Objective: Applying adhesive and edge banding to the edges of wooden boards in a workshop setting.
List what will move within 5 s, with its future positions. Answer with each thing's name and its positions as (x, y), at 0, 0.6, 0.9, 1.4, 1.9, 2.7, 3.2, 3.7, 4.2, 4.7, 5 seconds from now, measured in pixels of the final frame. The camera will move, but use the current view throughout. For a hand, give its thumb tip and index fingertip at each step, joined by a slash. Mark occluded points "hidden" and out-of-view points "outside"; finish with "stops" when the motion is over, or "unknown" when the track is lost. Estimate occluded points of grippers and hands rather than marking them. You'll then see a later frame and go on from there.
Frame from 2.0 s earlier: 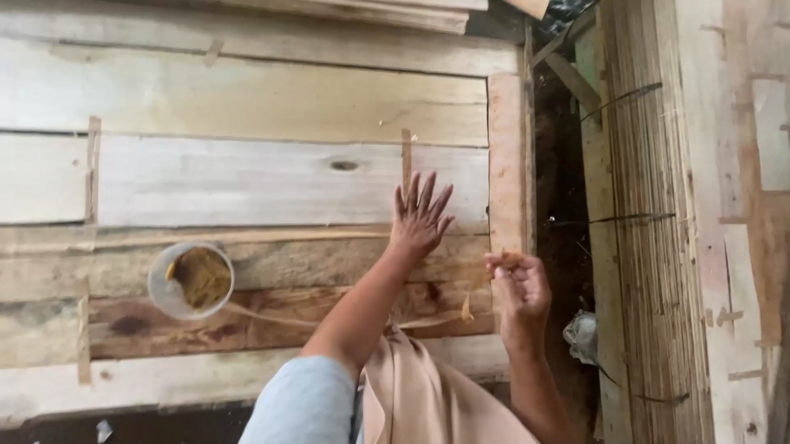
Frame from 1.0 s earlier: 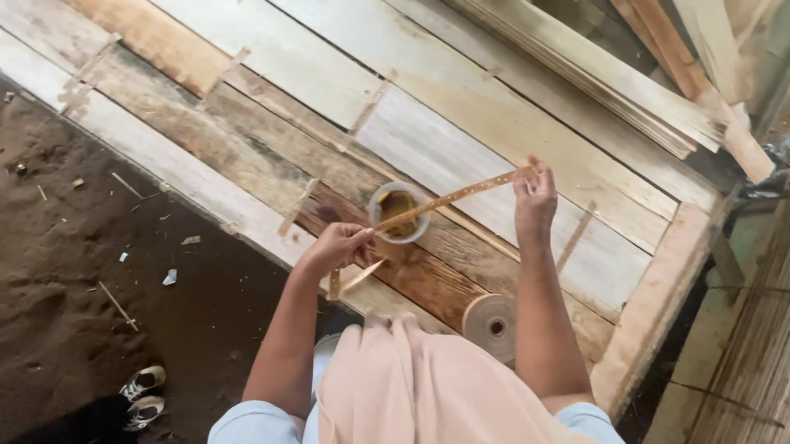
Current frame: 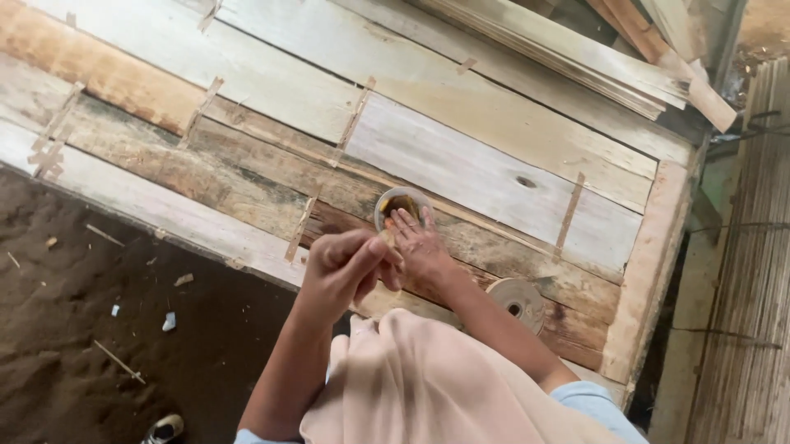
strip of brown perforated paper tape: (388, 242) (529, 240) (577, 237) (605, 217) (618, 178) (572, 137) (570, 144) (557, 153) (569, 150) (572, 144) (609, 149)
left hand: (383, 238)/(396, 261) (520, 281)/(524, 268) (517, 236)/(517, 237) (622, 185)/(606, 176) (628, 164)/(617, 161) (575, 122)/(609, 112) (572, 142)/(603, 126) (592, 130)/(597, 128) (594, 130)/(601, 125) (598, 132)/(613, 113) (654, 125)/(674, 103)
right hand: (395, 257)/(388, 224) (546, 189)/(552, 168) (621, 202)/(636, 180) (611, 218)/(614, 221) (646, 142)/(637, 144) (591, 128)/(588, 130) (598, 122)/(597, 124) (580, 134)/(574, 140) (587, 126)/(578, 132) (579, 129)/(573, 134) (619, 137)/(615, 134)

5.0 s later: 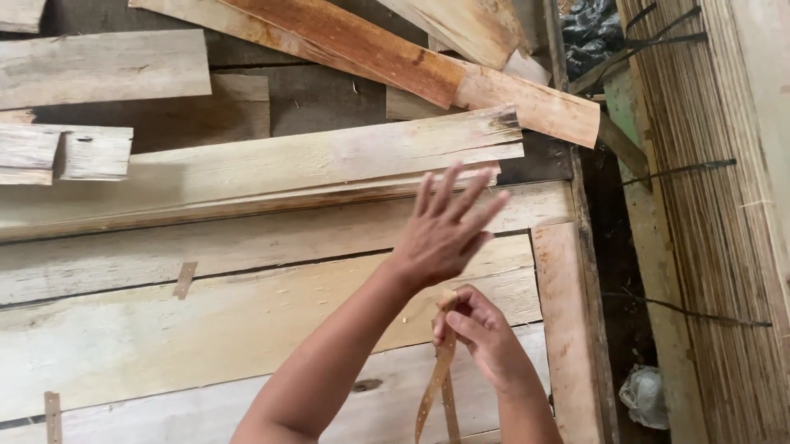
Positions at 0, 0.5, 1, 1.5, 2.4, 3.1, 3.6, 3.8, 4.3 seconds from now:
strip of brown perforated paper tape: (443, 352) (462, 339) (339, 379) (272, 393) (282, 391) (309, 401) outside outside outside
left hand: (490, 236)/(499, 190) (461, 290)/(469, 273) (317, 368)/(319, 361) (235, 392)/(237, 352) (256, 390)/(267, 353) (264, 399)/(275, 363) outside outside outside
right hand: (448, 317)/(443, 305) (458, 316)/(465, 269) (335, 383)/(338, 393) (258, 370)/(262, 380) (270, 368)/(273, 387) (284, 359)/(279, 363) outside outside outside

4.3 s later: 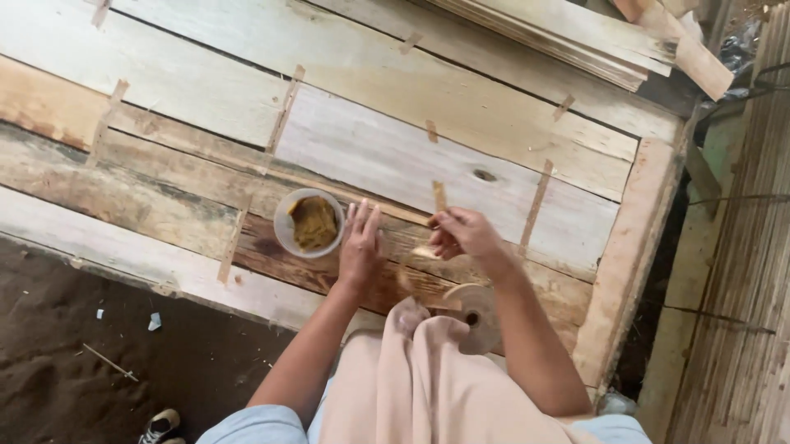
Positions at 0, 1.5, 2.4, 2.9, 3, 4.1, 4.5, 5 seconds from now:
strip of brown perforated paper tape: (439, 216) (409, 229) (414, 222) (405, 217) (426, 218) (466, 218) (499, 271) (487, 301)
left hand: (379, 234)/(380, 208) (396, 217)/(409, 200) (411, 209)/(410, 191) (403, 209)/(412, 189) (410, 212)/(411, 184) (402, 225)/(414, 189) (477, 281)/(483, 257) (457, 330)/(461, 317)
right hand: (441, 213)/(434, 224) (404, 219)/(403, 224) (410, 223)/(420, 223) (400, 227)/(401, 217) (422, 209)/(428, 196) (467, 217)/(465, 186) (513, 280)/(531, 249) (519, 291)/(538, 270)

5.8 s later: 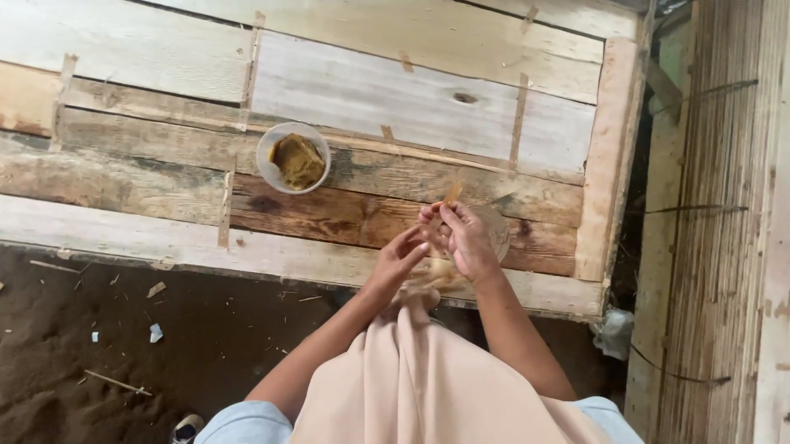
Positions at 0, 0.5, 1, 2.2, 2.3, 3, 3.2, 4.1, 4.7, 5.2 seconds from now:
strip of brown perforated paper tape: (444, 216) (382, 192) (312, 166) (419, 179) (432, 204) (425, 244) (424, 243) (429, 252) (421, 240) (418, 254)
left hand: (430, 248)/(421, 226) (367, 216)/(377, 224) (306, 209)/(317, 218) (397, 258)/(397, 232) (411, 261)/(417, 238) (408, 222)/(418, 195) (409, 220)/(419, 197) (412, 232)/(422, 211) (434, 217)/(428, 206) (422, 246)/(429, 209)
right hand: (444, 204)/(438, 205) (390, 168)/(383, 164) (321, 231)/(293, 195) (422, 171)/(410, 170) (435, 181)/(428, 176) (423, 214)/(423, 218) (421, 212)/(423, 218) (428, 228)/(429, 232) (426, 215)/(427, 208) (422, 232)/(430, 227)

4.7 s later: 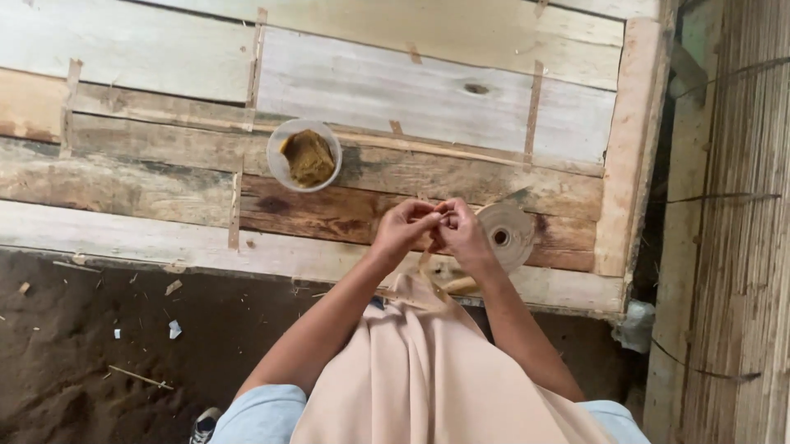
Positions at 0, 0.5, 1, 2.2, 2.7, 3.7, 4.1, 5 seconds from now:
strip of brown perforated paper tape: (430, 244) (428, 260) (428, 251) (434, 284) (444, 293) (485, 287) (503, 264) (505, 257)
left hand: (442, 220)/(436, 208) (431, 252)/(437, 213) (424, 239)/(427, 226) (409, 266)/(428, 239) (419, 274)/(433, 254) (473, 224)/(479, 199) (464, 120)/(446, 82) (476, 198)/(472, 164)
right hand: (434, 218)/(434, 211) (430, 237)/(439, 231) (429, 250)/(430, 250) (428, 261)/(428, 263) (431, 266)/(432, 274) (483, 247)/(483, 257) (506, 231)/(501, 238) (517, 222)/(512, 219)

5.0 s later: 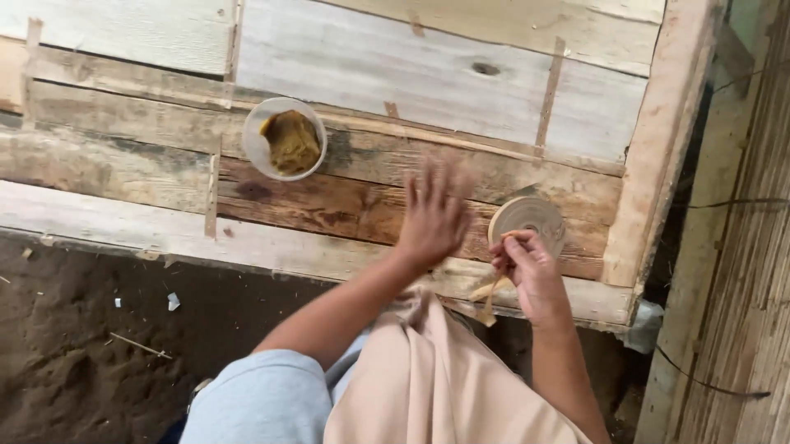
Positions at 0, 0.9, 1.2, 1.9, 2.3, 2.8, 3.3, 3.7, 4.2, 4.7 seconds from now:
clear plastic tub with yellow-brown sponge: (284, 139) (411, 202) (504, 215) (589, 183) stops
strip of brown perforated paper tape: (496, 277) (450, 252) (548, 274) (714, 227) (668, 187) (604, 186) (749, 321) outside (719, 297) (651, 327)
left hand: (470, 207)/(467, 170) (376, 226)/(371, 203) (483, 234)/(480, 202) (699, 279)/(663, 221) (582, 239)/(582, 253) (568, 227)/(573, 242) (760, 346)/(755, 379) outside/(778, 430) (619, 365)/(601, 358) (652, 325)/(663, 294)
right hand: (513, 240)/(508, 236) (448, 229)/(454, 226) (560, 264)/(565, 254) (746, 218)/(757, 210) (751, 136)/(770, 128) (586, 247)/(570, 207) (581, 238)/(563, 196) (710, 239)/(684, 227) (722, 308)/(715, 308) (648, 325)/(641, 327)

